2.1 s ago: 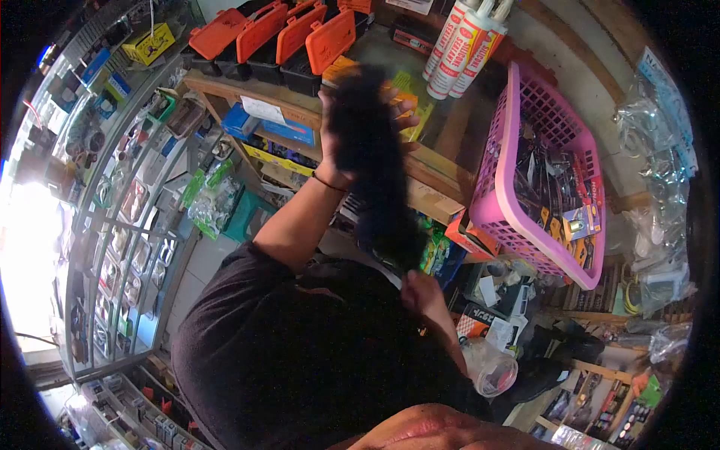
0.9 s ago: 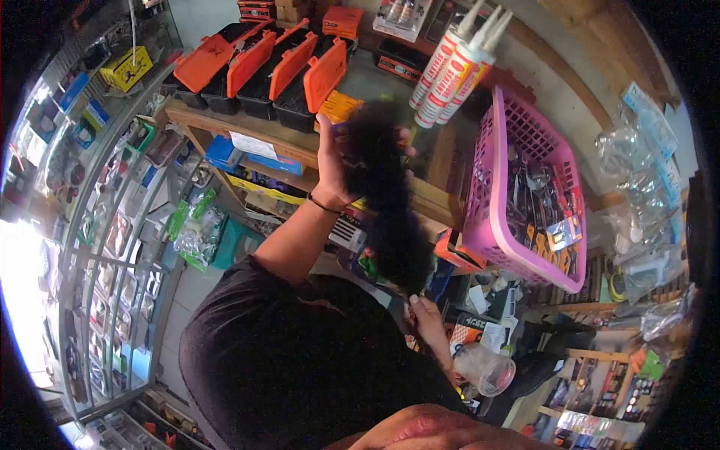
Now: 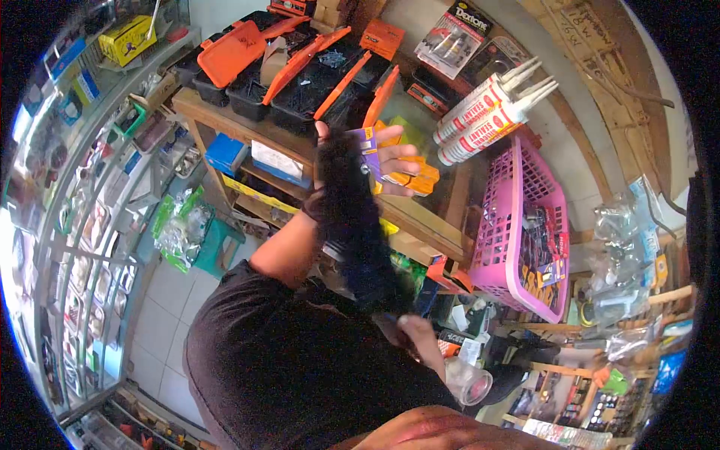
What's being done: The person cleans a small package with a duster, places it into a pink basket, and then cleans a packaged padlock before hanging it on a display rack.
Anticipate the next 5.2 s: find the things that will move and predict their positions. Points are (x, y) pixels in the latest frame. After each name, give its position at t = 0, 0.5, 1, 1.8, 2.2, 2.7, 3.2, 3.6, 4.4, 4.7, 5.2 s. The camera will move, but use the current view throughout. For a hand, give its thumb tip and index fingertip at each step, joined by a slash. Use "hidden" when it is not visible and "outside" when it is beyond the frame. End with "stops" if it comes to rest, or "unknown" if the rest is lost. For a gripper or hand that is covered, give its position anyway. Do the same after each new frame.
black feather duster with pink handle: (358, 231) (391, 232) (379, 229) (411, 229) (376, 240) (406, 230) (417, 224) (352, 248) (409, 230) (395, 236) (385, 243)
purple padlock package: (364, 155) (356, 164) (341, 166) (350, 177) (350, 176) (350, 175) (354, 177) (349, 176) (346, 181) (347, 183) (349, 206)
left hand: (319, 121)/(401, 132) (325, 137)/(407, 141) (314, 140)/(388, 143) (316, 138)/(393, 140) (322, 135)/(402, 145) (322, 134)/(401, 141) (320, 138)/(386, 141) (316, 134)/(393, 144) (312, 143)/(378, 141) (320, 144)/(386, 149) (329, 153)/(394, 161)
right hand: (398, 319)/(397, 336) (414, 324)/(406, 333) (404, 320)/(396, 333) (403, 327)/(396, 334) (403, 325)/(397, 334) (403, 321)/(402, 334) (401, 320)/(397, 330) (397, 317)/(390, 333) (411, 313)/(404, 327) (395, 323)/(393, 337) (395, 325)/(393, 335)

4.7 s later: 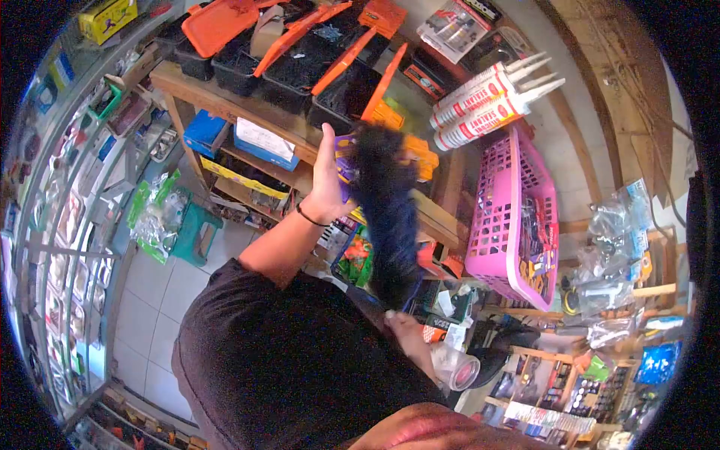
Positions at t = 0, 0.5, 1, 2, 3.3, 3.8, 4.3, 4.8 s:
black feather duster with pink handle: (389, 223) (378, 229) (366, 232) (500, 240) (374, 234) (405, 231) (410, 229) (400, 234)
purple padlock package: (349, 166) (350, 191) (363, 190) (390, 187) (354, 169) (358, 180) (353, 179) (349, 178)
left hand: (321, 122)/(391, 131) (329, 132)/(400, 144) (337, 127)/(407, 136) (373, 145)/(400, 169) (328, 138)/(404, 154) (321, 142)/(396, 154) (317, 135)/(388, 136) (316, 132)/(388, 135)
right hand: (391, 313)/(388, 328) (391, 315)/(388, 325) (390, 321)/(381, 332) (439, 319)/(429, 340) (395, 318)/(388, 327) (396, 318)/(390, 327) (394, 325)/(389, 326) (393, 323)/(387, 333)

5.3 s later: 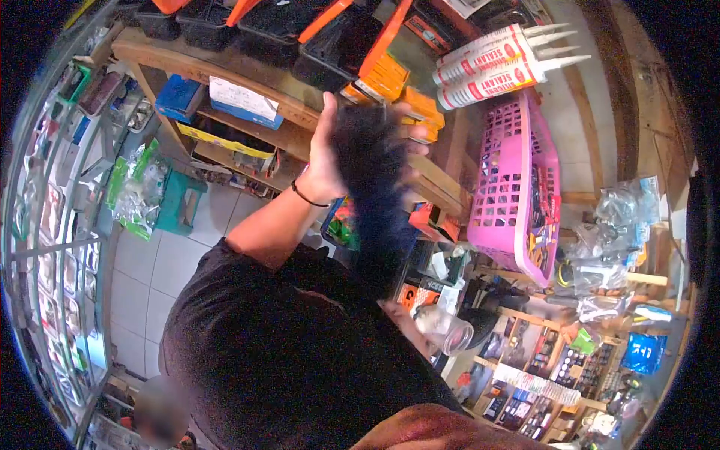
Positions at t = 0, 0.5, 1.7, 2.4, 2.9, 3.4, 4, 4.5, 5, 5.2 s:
black feather duster with pink handle: (378, 208) (376, 207) (404, 197) (414, 202) (404, 214) (359, 231) (462, 201) (475, 161) (463, 151) (463, 151)
purple padlock package: hidden hidden (356, 145) (374, 154) (378, 159) (405, 162) (349, 215) (314, 222) (298, 194) (352, 55)
left hand: (320, 92)/(411, 110) (316, 95)/(399, 101) (320, 92)/(399, 100) (345, 100)/(416, 113) (358, 107)/(426, 127) (367, 116)/(435, 142) (353, 181)/(379, 197) (315, 212)/(322, 205) (291, 181)/(296, 178) (356, 14)/outside
right hand: (382, 305)/(379, 315) (389, 292)/(382, 310) (396, 294)/(392, 307) (400, 298)/(391, 301) (395, 306)/(387, 314) (383, 312)/(376, 320) (440, 277)/(425, 287) (458, 213)/(456, 209) (504, 248)/(522, 233) (559, 300)/(628, 290)

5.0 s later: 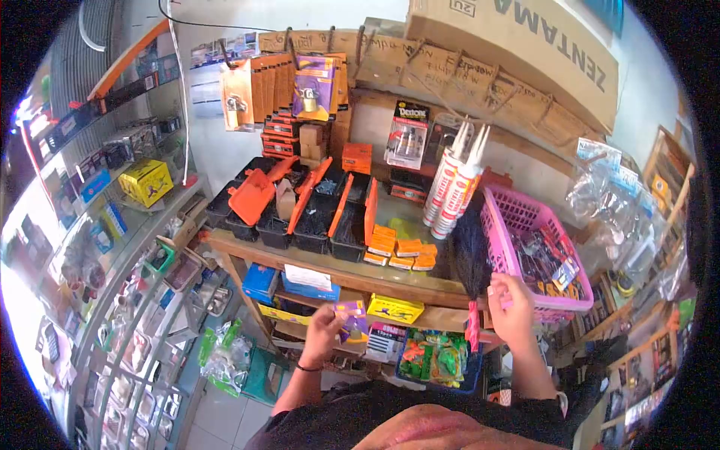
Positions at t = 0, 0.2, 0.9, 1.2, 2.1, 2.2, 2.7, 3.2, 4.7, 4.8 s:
black feather duster with pink handle: (470, 259) (470, 259) (470, 259) (470, 259) (470, 259) (470, 259) (470, 259) (470, 259) (470, 259) (483, 249)
purple padlock package: (352, 322) (338, 239) (306, 84) (306, 84) (308, 92) stops
purple padlock package: (565, 272) (565, 272) (565, 272) (565, 272) (565, 272) (565, 272) (565, 272) (566, 273) (381, 343) (378, 340)
left hand: (346, 314)/(349, 313) (329, 230)/(332, 221) (279, 65)/(283, 56) (298, 112)/(289, 101) (396, 361)/(402, 354) (420, 355)/(430, 346) (556, 290)/(559, 281) (560, 257)/(554, 248) (374, 314)/(403, 328) (371, 313)/(398, 327)
right hand: (487, 294)/(494, 278) (440, 275)/(435, 242) (314, 121)/(291, 65) (318, 129)/(298, 85) (436, 336)/(438, 324) (462, 332)/(464, 323) (582, 286)/(582, 283) (576, 267)/(578, 268) (483, 335)/(483, 334) (476, 325)/(468, 327)

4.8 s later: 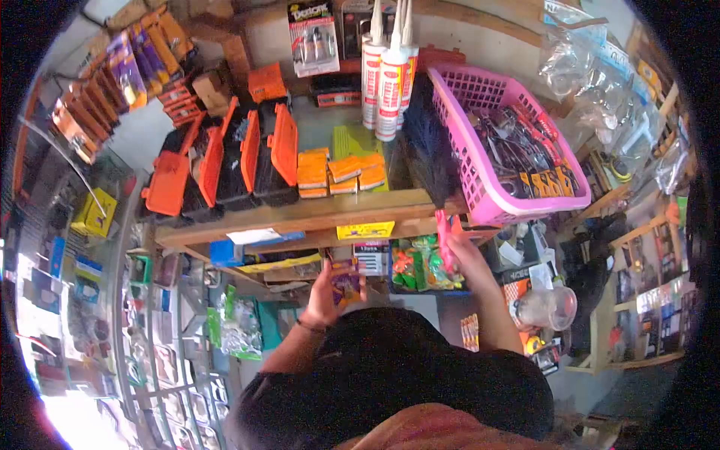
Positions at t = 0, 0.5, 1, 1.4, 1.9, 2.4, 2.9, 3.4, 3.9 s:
black feather duster with pink handle: (431, 161) (434, 227) (394, 201) (387, 176) (423, 223) (507, 251) (424, 224) (436, 209) (451, 216)
purple padlock package: (345, 282) (372, 260) (390, 269) (390, 242) (390, 202) (388, 155) (385, 169) (382, 181) (406, 178)
left hand: (325, 259)/(361, 264) (348, 243)/(381, 242) (371, 236)/(407, 232) (417, 219)/(417, 219) (434, 193)/(431, 179) (357, 137)/(410, 134) (350, 163)/(424, 158) (346, 159)/(408, 148) (378, 149)/(436, 151)
right hand: (452, 240)/(445, 242) (426, 321)/(429, 325) (401, 301)/(406, 309) (413, 292)/(417, 295) (443, 314)/(447, 311) (457, 327)/(462, 329) (442, 312)/(448, 319) (435, 305)/(440, 311) (442, 308)/(450, 317)

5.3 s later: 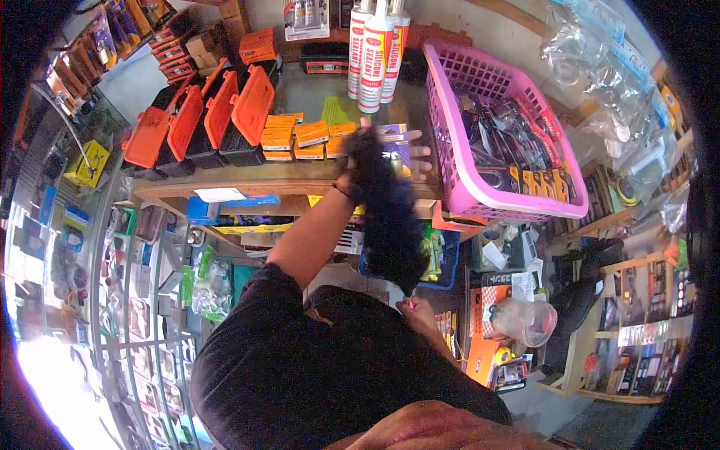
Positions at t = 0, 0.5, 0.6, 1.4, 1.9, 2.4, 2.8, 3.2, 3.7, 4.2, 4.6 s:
black feather duster with pink handle: (387, 214) (382, 212) (405, 207) (412, 202) (406, 202) (409, 204) (385, 206) (378, 213) (376, 214) (370, 218) (406, 205)
purple padlock package: (394, 151) (395, 153) (393, 151) (384, 135) (390, 141) (396, 148) (400, 154) (396, 154) (397, 155) (397, 157) hidden

